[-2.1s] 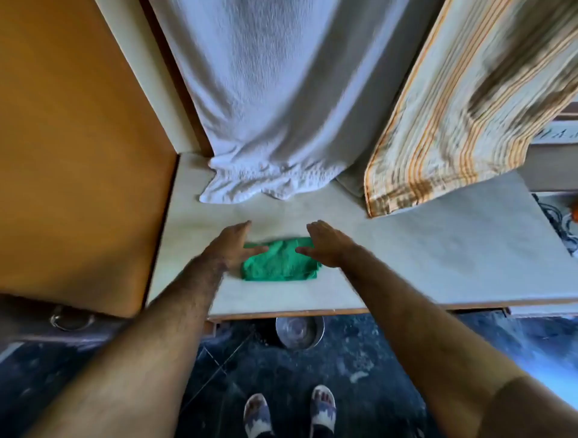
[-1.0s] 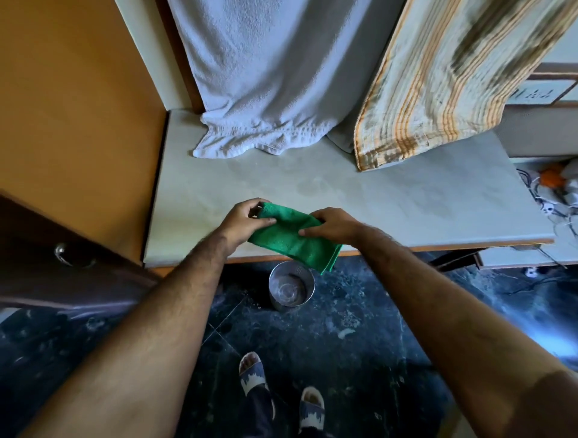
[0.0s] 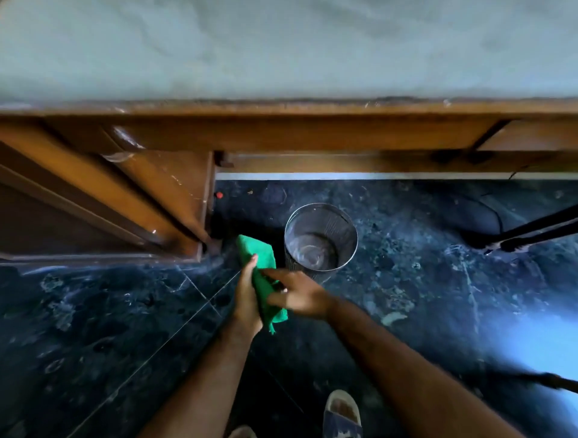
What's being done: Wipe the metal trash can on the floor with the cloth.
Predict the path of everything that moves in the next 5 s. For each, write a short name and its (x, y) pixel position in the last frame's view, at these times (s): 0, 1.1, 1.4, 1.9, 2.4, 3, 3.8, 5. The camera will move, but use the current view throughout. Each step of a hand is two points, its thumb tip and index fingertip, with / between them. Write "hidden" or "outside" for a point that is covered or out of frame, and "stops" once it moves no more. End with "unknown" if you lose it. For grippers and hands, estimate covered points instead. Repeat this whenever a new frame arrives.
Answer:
green cloth: (263, 280) (293, 242) (270, 266) (307, 256) (315, 249) (277, 264) (277, 266) (304, 235)
perforated metal trash can: (320, 242) (308, 263) (308, 268) (312, 274) (313, 275) (311, 272) (314, 269) (317, 264)
left hand: (258, 260)/(278, 263) (298, 229)/(295, 227) (268, 250)/(264, 251) (309, 243)/(308, 238) (320, 231)/(319, 233) (274, 248)/(273, 251) (276, 252)/(271, 251) (307, 216)/(310, 218)
right hand: (270, 299)/(263, 280) (307, 267)/(310, 259) (319, 281)/(316, 267) (330, 286)/(329, 273) (327, 275)/(327, 261) (321, 270)/(322, 262) (322, 268)/(326, 259) (321, 275)/(316, 263)

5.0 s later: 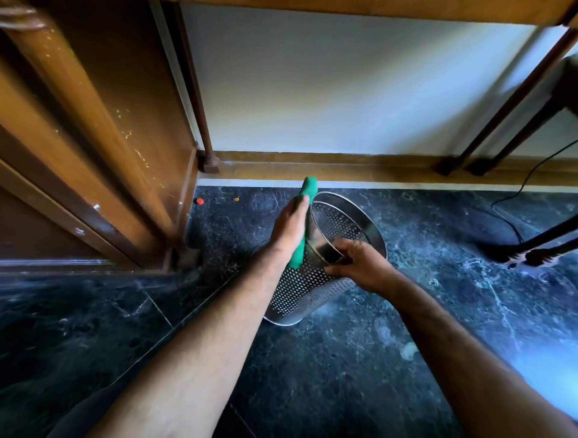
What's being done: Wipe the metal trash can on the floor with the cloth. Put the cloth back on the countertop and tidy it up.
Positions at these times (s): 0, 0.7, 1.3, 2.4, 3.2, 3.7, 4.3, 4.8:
green cloth: (303, 223) (281, 264) (285, 274) (275, 267) (259, 232) (263, 213) outside hidden
perforated metal trash can: (321, 259) (324, 268) (331, 269) (321, 269) (322, 241) (332, 223) stops
left hand: (308, 195)/(310, 205) (283, 238)/(285, 244) (285, 250)/(286, 253) (288, 235)/(291, 250) (241, 207)/(262, 211) (232, 195)/(266, 195) outside unknown
right hand: (327, 274)/(320, 256) (324, 266)/(325, 251) (332, 253)/(339, 249) (323, 285)/(318, 262) (312, 274)/(307, 265) (281, 269)/(276, 219) outside unknown

